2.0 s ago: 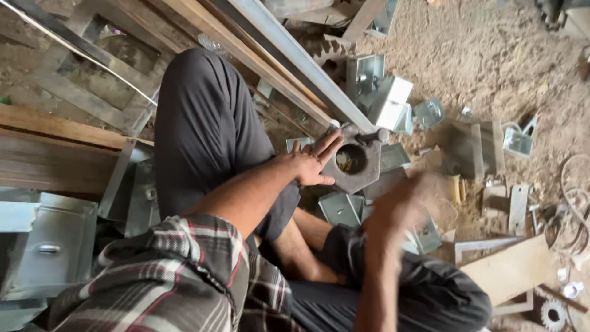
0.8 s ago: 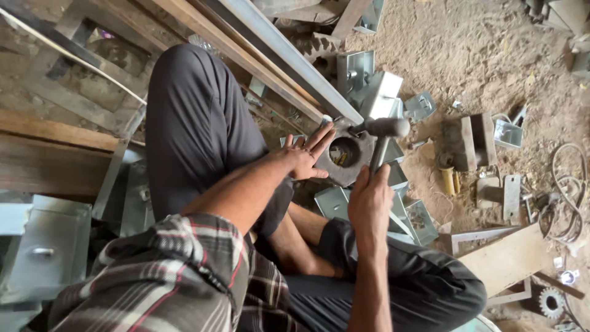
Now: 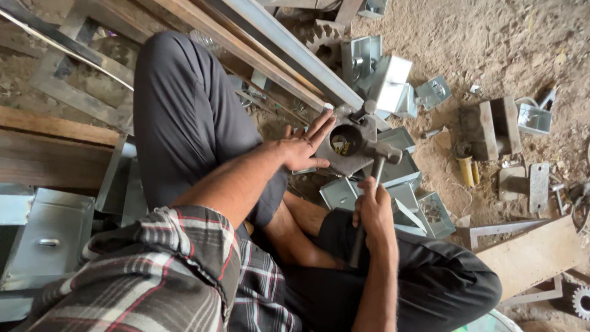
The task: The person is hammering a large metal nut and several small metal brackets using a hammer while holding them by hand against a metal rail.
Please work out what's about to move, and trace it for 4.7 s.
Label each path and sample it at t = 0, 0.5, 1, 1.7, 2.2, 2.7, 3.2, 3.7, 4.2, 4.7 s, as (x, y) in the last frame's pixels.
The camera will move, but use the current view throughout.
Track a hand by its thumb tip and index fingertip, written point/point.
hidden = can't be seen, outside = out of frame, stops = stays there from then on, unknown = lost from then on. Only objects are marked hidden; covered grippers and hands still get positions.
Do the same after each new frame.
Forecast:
steel hammer: (376, 173) (374, 175) (374, 176) (391, 172) (394, 157) (394, 176) (389, 179) (389, 178) (390, 176) (399, 172)
steel chisel with round head: (362, 113) (362, 113) (377, 94) hidden hidden (366, 64) (334, 144) (344, 158) stops
left hand: (328, 166)/(334, 118) (327, 168)/(331, 120) (393, 93)/(383, 84) (399, 75)/(401, 75) (383, 68)/(368, 46) (377, 80)/(364, 90) (333, 153)/(334, 142) (340, 166)/(342, 155) (340, 161)/(340, 150) (358, 125)/(360, 108)
right hand: (368, 178)/(358, 189) (356, 190)/(380, 171) (357, 193)/(382, 171) (385, 183)/(380, 178) (385, 166)/(385, 156) (393, 181)/(389, 181) (388, 180)/(386, 182) (388, 179)/(386, 180) (387, 174)/(383, 176) (391, 174)/(389, 172)

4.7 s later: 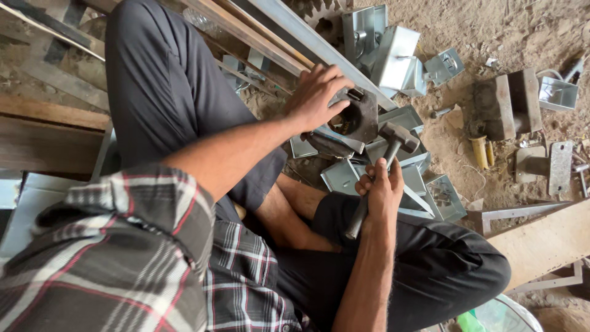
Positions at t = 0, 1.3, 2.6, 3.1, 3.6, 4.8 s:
steel hammer: (390, 155) (372, 124) (377, 95) (378, 92) (396, 77) (395, 126)
left hand: (347, 107)/(349, 89) (335, 111)/(339, 80) (333, 114)/(333, 88) (334, 111)/(337, 83) (331, 115)/(333, 86) (338, 112)/(337, 78)
right hand: (381, 158)/(379, 156) (377, 140)/(368, 121) (381, 101)/(378, 82) (382, 101)/(381, 82) (403, 88)/(400, 71) (386, 147)/(405, 126)

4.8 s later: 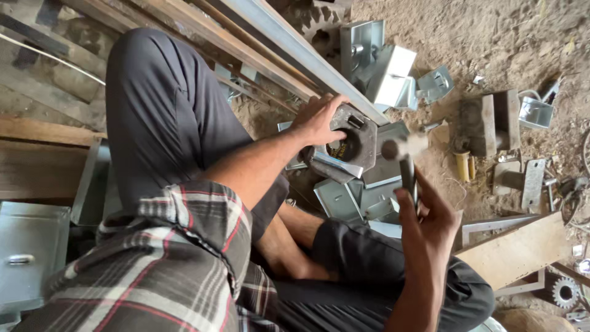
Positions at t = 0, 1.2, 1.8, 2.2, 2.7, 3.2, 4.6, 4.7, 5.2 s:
steel hammer: (407, 172) (476, 185) (362, 161) (356, 165) (363, 160) (364, 158) (410, 241) (410, 240) (409, 236)
steel chisel with round head: (335, 163) (341, 169) (327, 174) (335, 174) (335, 176) (331, 174) (336, 173) stops
left hand: (342, 138)/(345, 102) (344, 166)/(339, 115) (321, 173)/(308, 127) (328, 167)/(297, 123) (326, 167)/(310, 120) (325, 164)/(308, 117) (329, 173)/(329, 157) (330, 174)/(330, 157) (347, 129)/(353, 113)
right hand: (398, 194)/(417, 171) (466, 199)/(458, 178) (361, 169)/(364, 148) (357, 174)/(360, 149) (362, 166)/(367, 143) (368, 167)/(371, 145) (408, 252)/(402, 230) stops

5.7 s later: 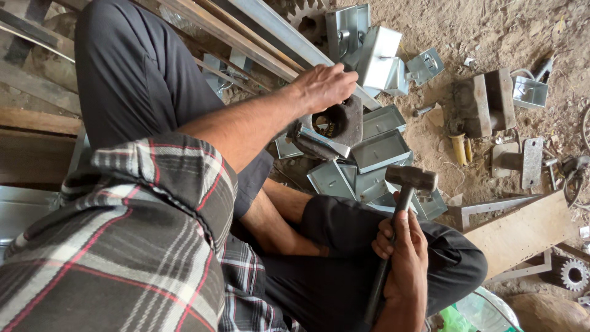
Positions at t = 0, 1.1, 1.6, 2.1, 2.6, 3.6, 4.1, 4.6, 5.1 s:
steel hammer: (404, 200) (405, 207) (403, 201) (398, 196) (383, 133) (382, 73) (401, 69) (399, 106) (397, 103)
small metal bracket piece: hidden (346, 85) (346, 88) (340, 90) (347, 94) (336, 93) stops
left hand: (333, 83)/(334, 83) (344, 89)/(352, 80) (344, 93)/(348, 83) (343, 109)/(346, 85) (344, 118)/(350, 89) (330, 116)/(338, 91) (329, 117)/(335, 82) (354, 156)/(345, 129) (325, 166)/(320, 142)
right hand: (402, 212)/(395, 194) (404, 217)/(396, 198) (402, 212)/(395, 194) (393, 207)/(383, 198) (375, 156)/(394, 126) (369, 95)/(392, 66) (390, 84)/(395, 83) (393, 113)/(398, 128) (391, 107)/(397, 123)

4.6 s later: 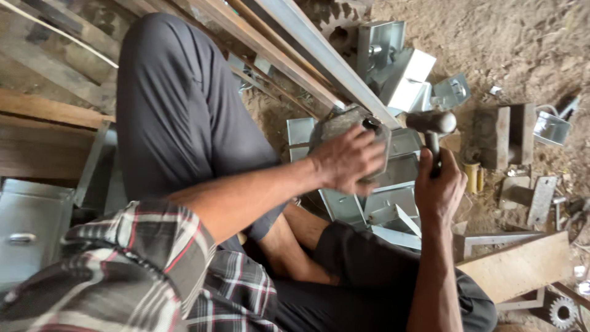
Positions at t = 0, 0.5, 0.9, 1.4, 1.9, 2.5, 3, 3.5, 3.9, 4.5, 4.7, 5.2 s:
steel hammer: (432, 144) (434, 144) (411, 136) (406, 135) (402, 125) (408, 130) (404, 133) (461, 152) (443, 133) (444, 107) (498, 136) (442, 131)
left hand: (376, 186)/(370, 157) (341, 188)/(339, 163) (337, 188)/(334, 170) (337, 192)/(335, 172) (336, 188)/(333, 170) (348, 185)/(352, 163) (336, 188)/(338, 164) (339, 191)/(343, 164) (338, 188)/(342, 165) (339, 194)/(346, 167) (336, 195)/(337, 167) (343, 195)/(341, 170)
right hand: (425, 151)/(427, 165) (428, 149)/(428, 162) (409, 148)/(416, 159) (402, 140)/(411, 151) (402, 137)/(412, 151) (399, 139)/(413, 150) (401, 144)/(404, 152) (452, 157)/(446, 155) (437, 138)/(437, 141) (441, 119)/(437, 130) (484, 149)/(496, 133) (438, 142)/(427, 168)

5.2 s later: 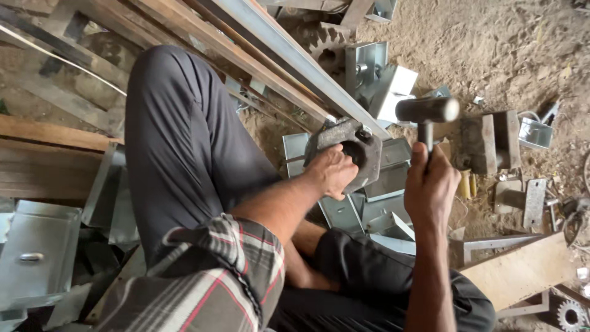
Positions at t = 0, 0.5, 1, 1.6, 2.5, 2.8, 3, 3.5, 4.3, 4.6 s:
steel hammer: (425, 133) (456, 241) (446, 248) (440, 242) (389, 108) (372, 102) (367, 105) (356, 104) (368, 109) (407, 52)
small metal bracket piece: (364, 134) (364, 134) (353, 126) (339, 117) (341, 131) (339, 130) (335, 132) (335, 132) (345, 131) (339, 132)
left hand: (340, 200)/(337, 176) (370, 192)/(339, 170) (379, 136)/(381, 125) (352, 122)/(347, 113) (343, 151)/(338, 124) (342, 150)/(335, 126) (340, 150)/(335, 127) (342, 154)/(341, 124) (347, 155)/(346, 129) (347, 152)/(345, 125)
right hand: (422, 143)/(415, 168) (461, 248)/(428, 258) (451, 251)/(424, 261) (446, 248)/(419, 259) (385, 127)/(395, 105) (372, 116)/(380, 95) (367, 114)/(373, 94) (360, 105)/(359, 86) (365, 108)/(369, 91) (403, 85)/(414, 60)

